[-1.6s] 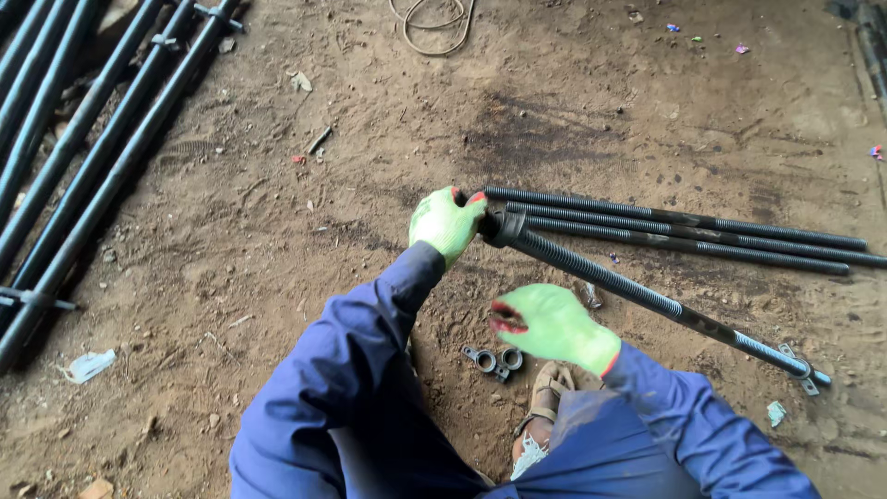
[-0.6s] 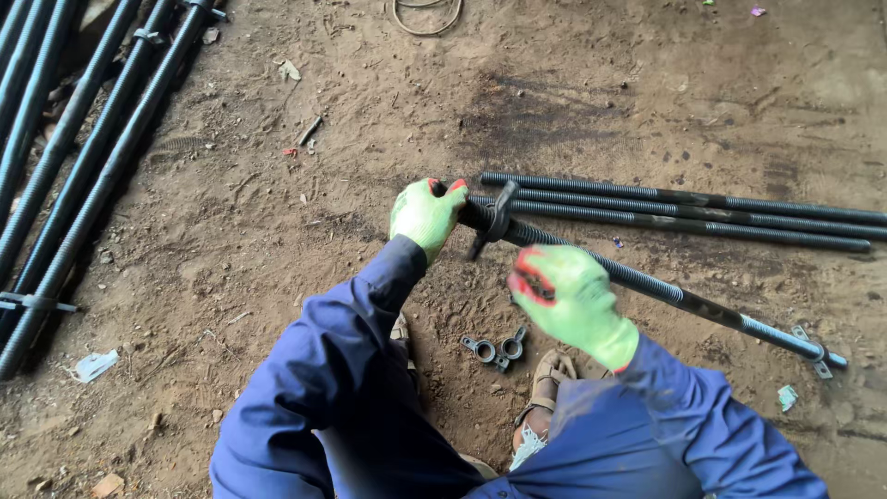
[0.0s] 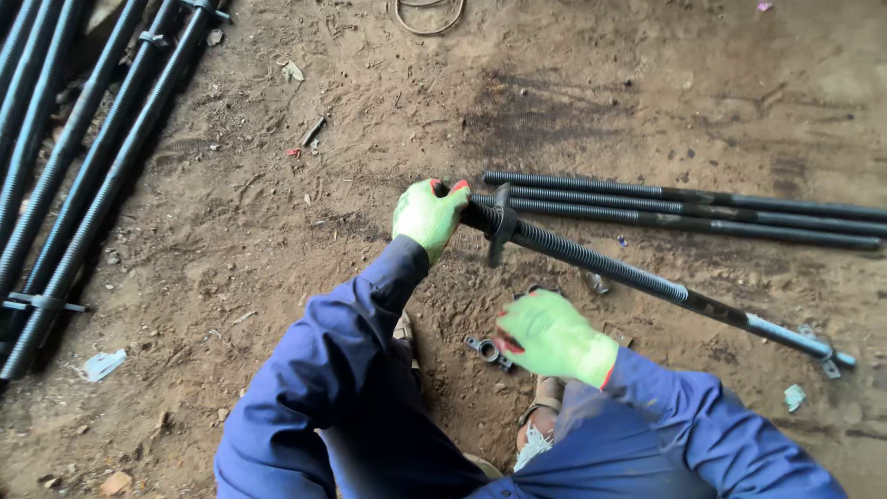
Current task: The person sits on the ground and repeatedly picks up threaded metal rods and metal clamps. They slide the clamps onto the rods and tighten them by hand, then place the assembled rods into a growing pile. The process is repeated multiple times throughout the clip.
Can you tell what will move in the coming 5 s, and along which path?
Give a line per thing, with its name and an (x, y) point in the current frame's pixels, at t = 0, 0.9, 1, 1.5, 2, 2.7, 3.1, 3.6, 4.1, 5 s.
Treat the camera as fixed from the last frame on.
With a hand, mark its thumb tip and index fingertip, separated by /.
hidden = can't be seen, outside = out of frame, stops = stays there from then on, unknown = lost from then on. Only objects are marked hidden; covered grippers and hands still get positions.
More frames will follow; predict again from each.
threaded metal rod: (646, 281) (645, 282) (646, 282) (649, 284) (648, 284) (654, 283) (652, 284) (664, 281) (705, 288) (322, 172)
metal wing nut clamp: (502, 225) (506, 230) (514, 229) (517, 228) (520, 233) (522, 235) (526, 240) (523, 231) (562, 239) (334, 446)
left hand: (468, 188)/(454, 210) (466, 193)/(452, 215) (467, 191)/(453, 213) (467, 188)/(454, 209) (464, 192)/(451, 214) (460, 193)/(451, 211) (459, 194)/(450, 214) (459, 177)/(449, 195) (485, 224)/(472, 203) (364, 456)/(348, 456)
right hand: (499, 347)/(510, 338) (495, 330)/(500, 316) (501, 309)/(506, 297) (516, 340)/(530, 326) (531, 295)/(541, 289) (524, 355)/(518, 349) (533, 331)/(536, 322) (676, 268)/(649, 294) (713, 248)/(698, 253) (311, 257)/(303, 236)

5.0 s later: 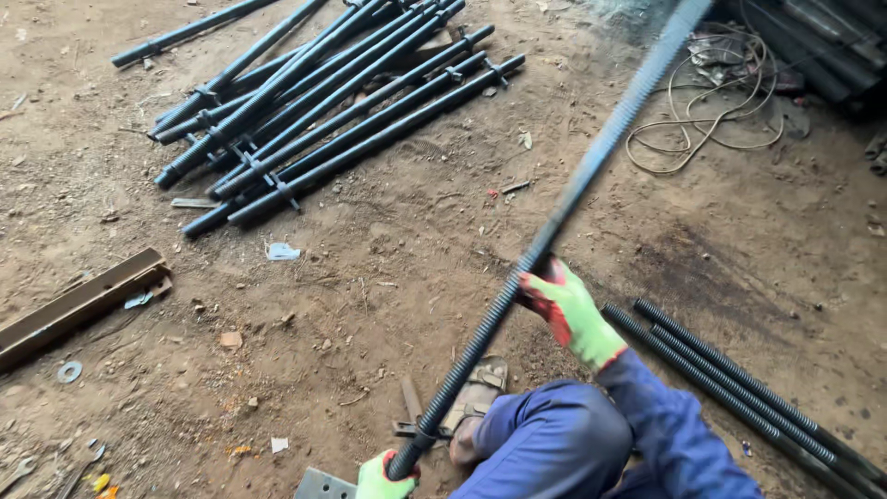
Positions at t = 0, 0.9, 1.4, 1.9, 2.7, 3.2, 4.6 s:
left hand: (415, 463)/(401, 452) (477, 284)/(462, 288) (591, 300)/(580, 280) (574, 372)/(573, 347) (573, 361)/(567, 333) (571, 358)/(566, 333) (595, 376)/(590, 355)
right hand: (527, 278)/(525, 260) (753, 463)/(762, 435) outside outside outside outside outside

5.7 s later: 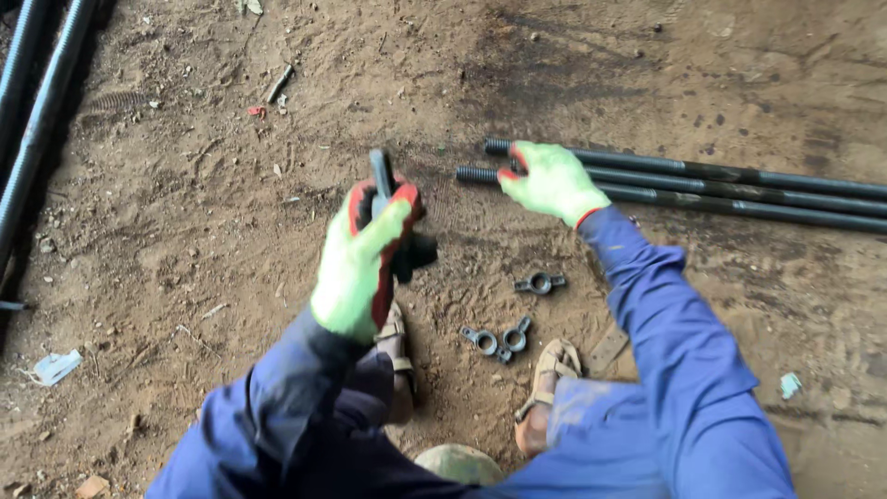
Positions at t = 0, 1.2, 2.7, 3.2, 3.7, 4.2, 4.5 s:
threaded metal rod: (686, 201) (646, 208) (755, 320) (753, 315) (753, 314) (746, 309) (744, 308)
metal wing nut clamp: (392, 215) (438, 227) (504, 331) (500, 328) (515, 344) (515, 330) (540, 357)
left hand: (406, 204)/(407, 190) (454, 233)/(446, 215) (524, 339)/(506, 321) (521, 365)/(506, 303) (519, 411)/(557, 389) (532, 361)/(526, 307) (519, 371)/(525, 346)
right hand: (498, 177)/(514, 159) (506, 192)/(504, 179) (591, 327)/(585, 293) (583, 324)/(569, 293) stops

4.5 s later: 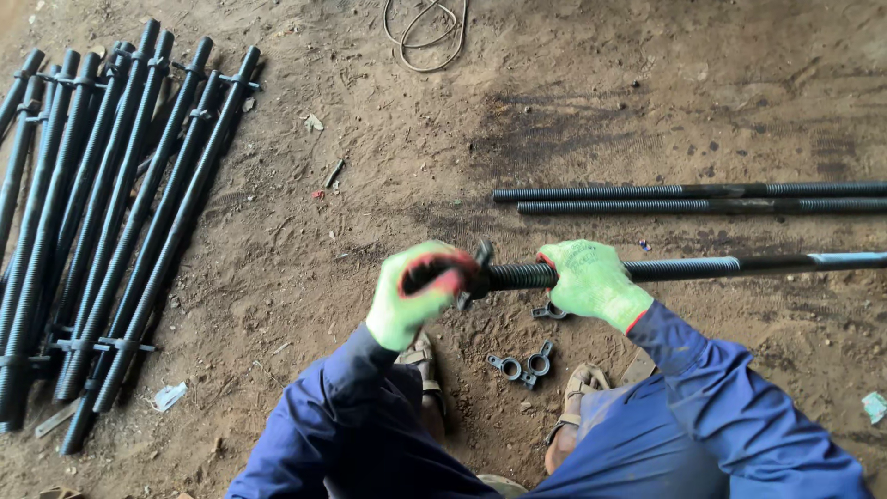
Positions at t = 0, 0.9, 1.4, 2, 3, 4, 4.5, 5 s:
threaded metal rod: (707, 266) (701, 264) (699, 265) (703, 266) (698, 264) (698, 269) (701, 267) (674, 260)
metal wing nut clamp: (478, 274) (478, 278) (479, 275) (491, 277) (495, 279) (502, 281) (501, 282) (502, 262)
left hand: (463, 284)/(468, 269) (462, 249)/(469, 282) (481, 308)/(470, 257) (472, 261)/(473, 248) (472, 249)/(461, 268) (472, 236)/(488, 269) (469, 232)/(465, 238) (484, 245)/(478, 260)
right hand: (555, 291)/(543, 267) (551, 291)/(537, 266) (553, 287)/(539, 265) (554, 290)/(544, 269) (549, 292)/(537, 270) (549, 293)/(538, 274) (550, 296)/(536, 272) (531, 270)/(522, 220)

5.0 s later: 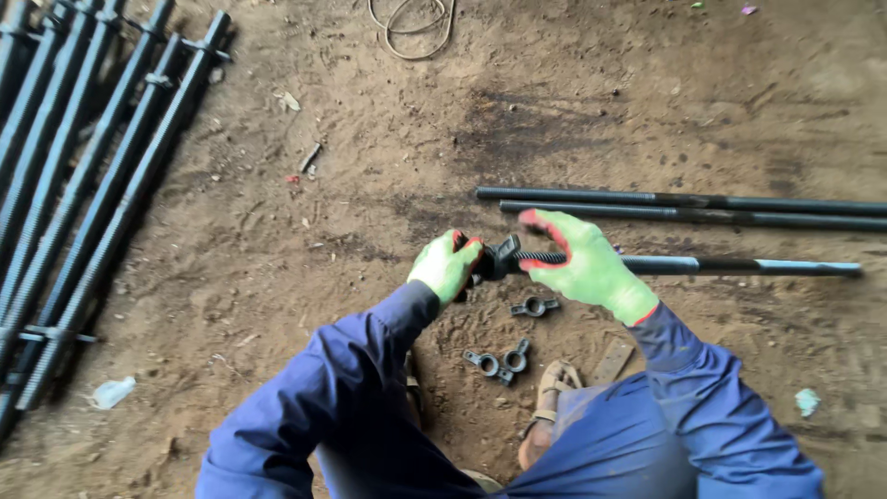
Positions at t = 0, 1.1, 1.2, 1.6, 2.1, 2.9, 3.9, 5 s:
threaded metal rod: (665, 265) (655, 255) (655, 255) (644, 248) (650, 252) stops
metal wing nut clamp: (496, 259) (496, 245) (498, 245) (510, 236) (509, 241) (522, 238) (521, 237) (531, 246)
left hand: (480, 242)/(472, 256) (483, 222)/(474, 239) (481, 222)/(472, 239) (480, 214)/(471, 233) (484, 221)/(472, 239) (486, 218)/(472, 233) (487, 213)/(471, 228) (486, 220)/(471, 236)
right hand: (529, 270)/(523, 218) (505, 260)/(524, 192) (498, 270)/(509, 204) (529, 328)/(535, 308) (532, 258)/(550, 209) (545, 318)/(551, 306) (542, 335)/(554, 323) (561, 279)/(568, 265)

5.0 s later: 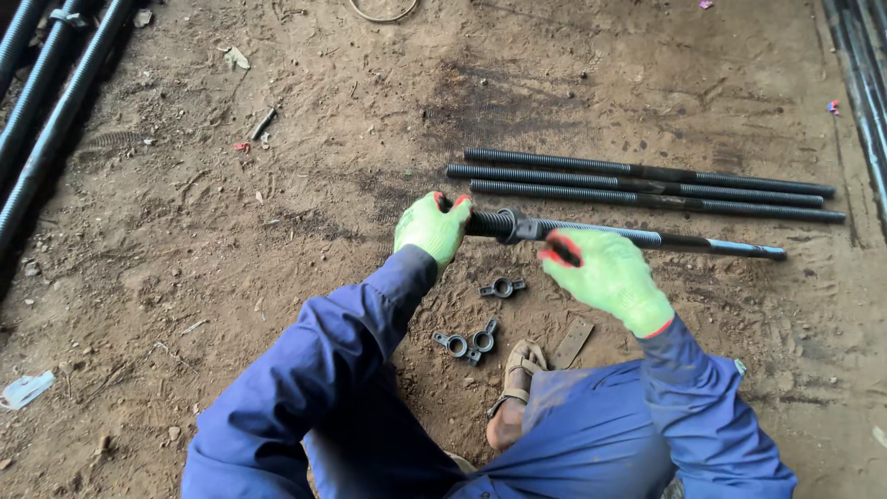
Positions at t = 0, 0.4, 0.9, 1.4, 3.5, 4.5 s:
threaded metal rod: (631, 237) (633, 235) (633, 236) (637, 239) (576, 192) (574, 266)
metal wing nut clamp: (513, 227) (512, 223) (516, 227) (519, 229) hidden (692, 319)
left hand: (469, 200)/(450, 216) (470, 197)/(456, 216) (468, 202)/(451, 221) (471, 206)/(449, 220) (438, 206)/(463, 148) (532, 242)/(525, 231)
right hand: (544, 262)/(550, 248) (514, 294)/(525, 273) (543, 259)/(555, 246) (515, 211)/(534, 163) (762, 148)/(757, 144) (541, 274)/(548, 234)

